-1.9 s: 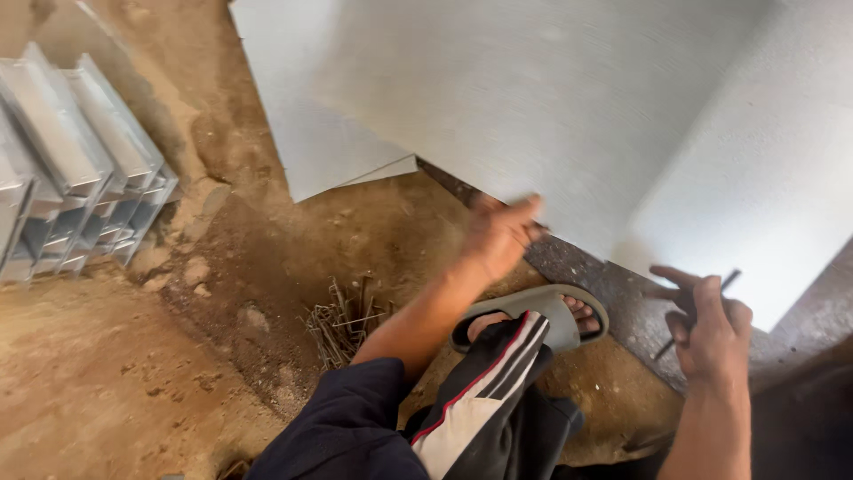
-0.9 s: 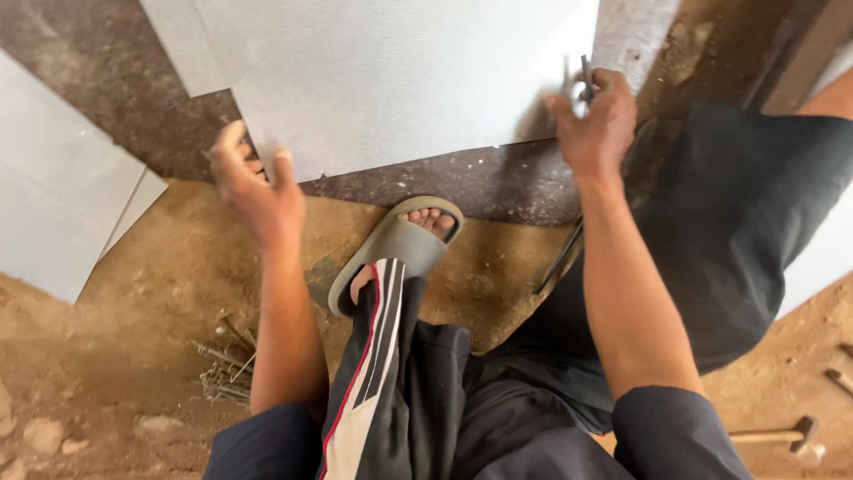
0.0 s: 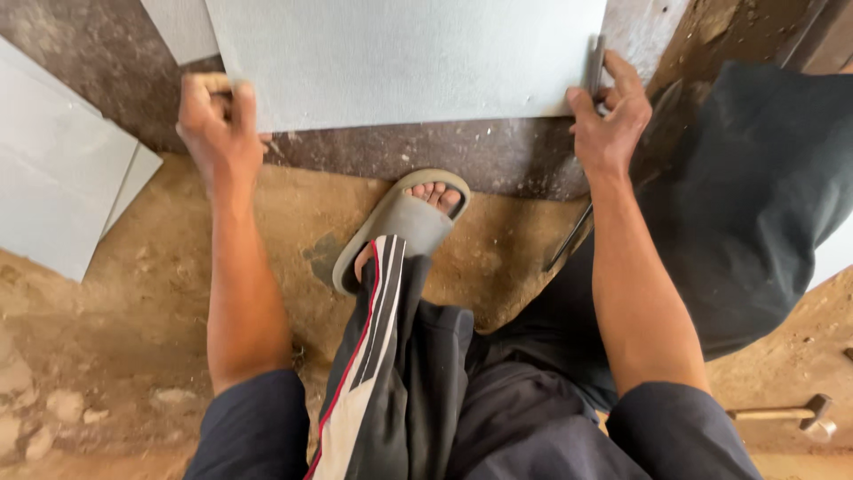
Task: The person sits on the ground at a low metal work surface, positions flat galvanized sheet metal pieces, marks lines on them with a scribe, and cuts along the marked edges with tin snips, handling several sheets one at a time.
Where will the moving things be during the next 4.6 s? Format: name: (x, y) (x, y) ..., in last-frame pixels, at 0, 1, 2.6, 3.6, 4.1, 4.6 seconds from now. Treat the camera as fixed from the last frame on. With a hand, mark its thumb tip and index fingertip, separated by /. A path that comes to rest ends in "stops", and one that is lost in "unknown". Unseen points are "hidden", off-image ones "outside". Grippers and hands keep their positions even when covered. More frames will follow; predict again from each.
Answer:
dark metal scribe: (596, 69) (578, 91) (365, 139) (354, 153) (380, 129) (543, 167)
notched galvanized sheet: (407, 53) (424, 53) (404, 36) stops
left hand: (248, 84)/(229, 82) (286, 125)/(225, 78) (306, 91)/(271, 20) unknown
right hand: (572, 91)/(602, 49) (556, 115)/(593, 73) (333, 122)/(327, 118) (320, 123)/(332, 137) (350, 118)/(361, 127) (539, 141)/(537, 123)

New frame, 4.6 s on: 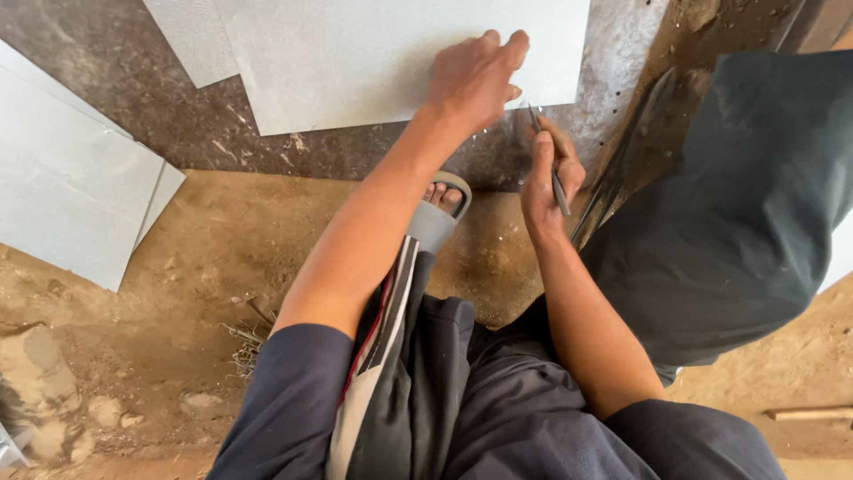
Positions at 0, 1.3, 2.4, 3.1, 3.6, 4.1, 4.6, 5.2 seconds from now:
dark metal scribe: (549, 163) (593, 123) (603, 118) (578, 177) (609, 144) (559, 163) (546, 154) (549, 152)
left hand: (505, 89)/(505, 49) (505, 89)/(515, 49) (508, 92)/(550, 49) (504, 96)/(548, 18) (502, 99)/(547, 19) (483, 85)/(549, 10) (490, 91)/(552, 11) (482, 92)/(554, 9)
right hand: (542, 137)/(540, 121) (586, 116)/(591, 98) (575, 112)/(579, 95) (584, 143)/(562, 145) (610, 124)/(593, 113) (559, 130)/(545, 121) (539, 123)/(528, 118) (543, 124)/(537, 112)

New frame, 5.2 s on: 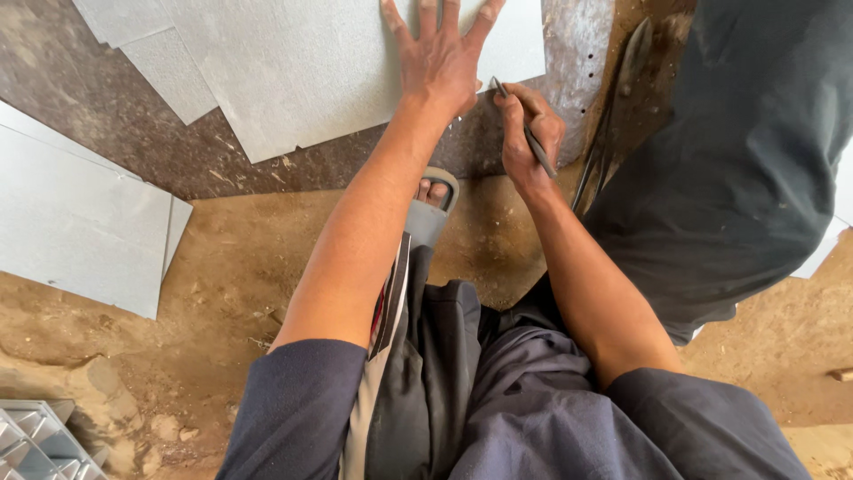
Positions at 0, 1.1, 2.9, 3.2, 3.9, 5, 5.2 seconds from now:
dark metal scribe: (525, 129) (515, 139) (724, 65) (589, 92) (553, 35) (548, 61) (547, 61)
notched galvanized sheet: (333, 60) (333, 60) (302, 90) outside (338, 39) (373, 84) (381, 80)
left hand: (452, 82)/outside (448, 95)/(485, 7) (375, 36)/outside (198, 8)/(161, 1) (250, 157)/(231, 145) (296, 166)/(238, 137) (302, 172)/(245, 143)
right hand: (513, 103)/(507, 92) (499, 112)/(495, 111) (694, 19)/(638, 25) (566, 73)/(543, 90) (540, 32)/(548, 30) (536, 85)/(553, 23) (536, 83)/(550, 28)

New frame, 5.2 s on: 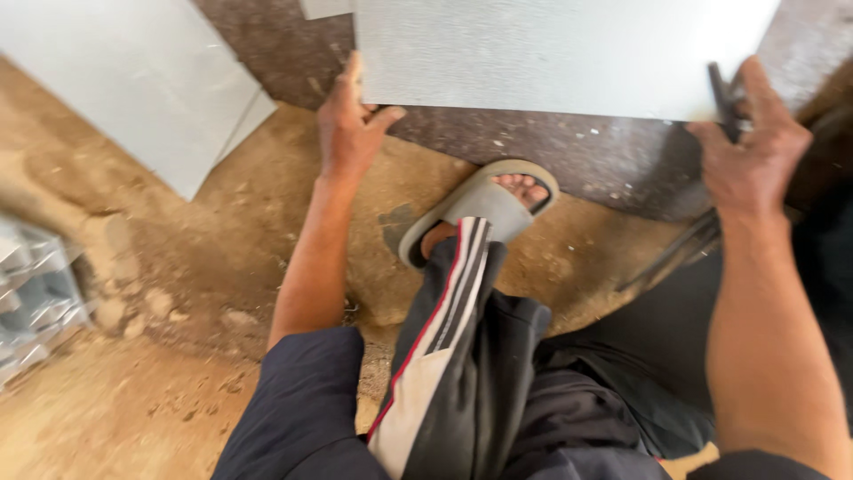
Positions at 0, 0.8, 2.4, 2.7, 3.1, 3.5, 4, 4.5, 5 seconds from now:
dark metal scribe: (722, 101) (609, 169) (474, 126) (463, 133) (457, 152) (508, 127) (650, 177) (637, 170) (637, 170)
notched galvanized sheet: (553, 51) (548, 26) stops
left hand: (400, 110)/(358, 56) (406, 57)/(392, 43) (420, 74)/(415, 1) (407, 46)/outside (408, 73)/(404, 10) (411, 82)/outside (628, 89)/(639, 58) (625, 72)/(649, 43) (626, 64)/(648, 41)
right hand: (694, 120)/(749, 68) (565, 137)/(562, 148) (444, 111)/(441, 104) (436, 113)/(439, 115) (438, 122)/(452, 146) (484, 108)/(481, 108) (650, 147)/(650, 127) (646, 138)/(641, 128) (641, 136)/(639, 127)

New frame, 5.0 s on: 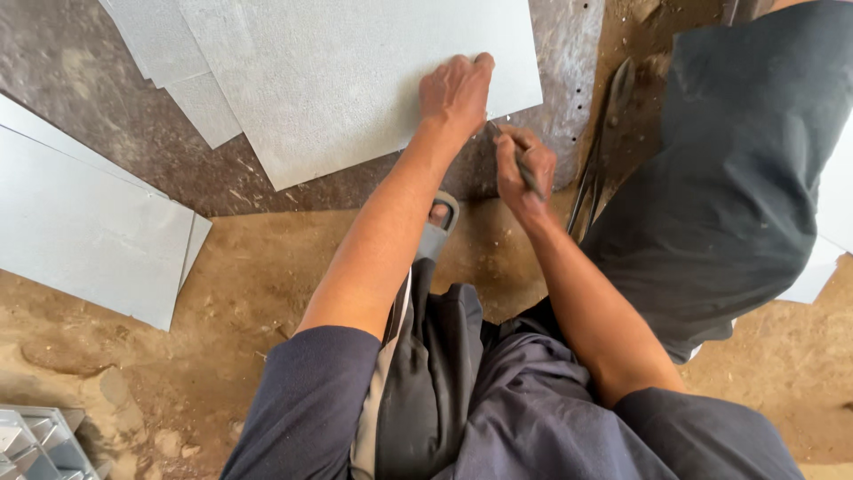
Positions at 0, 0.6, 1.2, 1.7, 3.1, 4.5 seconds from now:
dark metal scribe: (520, 163) (532, 161) (543, 129) (557, 84) (487, 136) (436, 18)
notched galvanized sheet: (360, 73) (360, 73) (360, 73) (360, 73) (212, 121) (74, 250)
stack of plain galvanized sheets: hidden hidden hidden hidden outside (250, 12)
left hand: (472, 90)/(479, 69) (473, 92)/(476, 69) (480, 98)/(483, 66) (383, 115)/(355, 76) (256, 196)/(255, 195) (288, 36)/(265, 3)
right hand: (507, 136)/(504, 131) (510, 136)/(510, 142) (536, 102)/(524, 96) (558, 73)/(554, 49) (465, 140)/(460, 169) (450, 12)/(438, 16)

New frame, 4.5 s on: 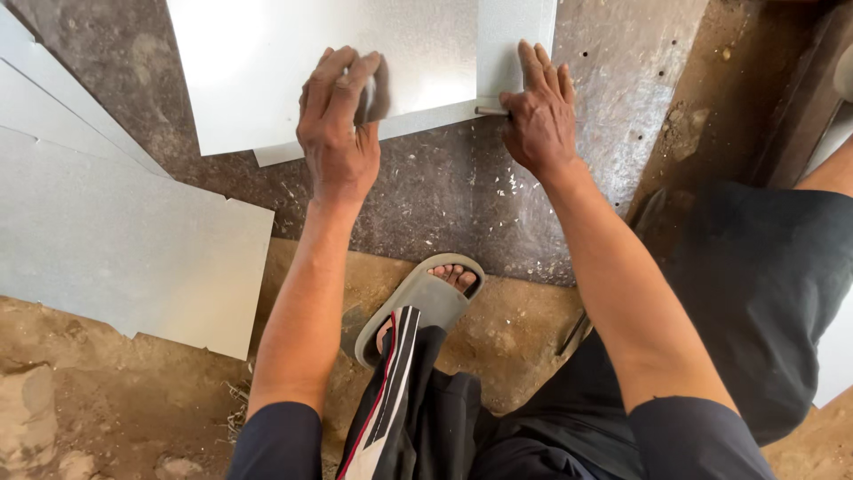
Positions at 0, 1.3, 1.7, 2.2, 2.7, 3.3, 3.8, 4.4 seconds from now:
dark metal scribe: (504, 112) (582, 96) (590, 136) (606, 192) (613, 200) (621, 210) (732, 358) outside
stack of plain galvanized sheets: (340, 60) (378, 51) (378, 61) (466, 111) (481, 222) (431, 236) (552, 150) outside
left hand: (375, 93)/(370, 64) (473, 105)/(482, 56) (452, 107)/(471, 98) (289, 105)/(198, 71) (301, 227)/(280, 223) (331, 204)/(312, 207) (403, 100)/(359, 71) (808, 298)/outside
right hand: (519, 111)/(505, 110) (574, 51)/(550, 70) (603, 92)/(542, 113) (569, 193)/(591, 180) (608, 216)/(609, 207) (589, 219)/(599, 210) (689, 344)/(692, 353) outside

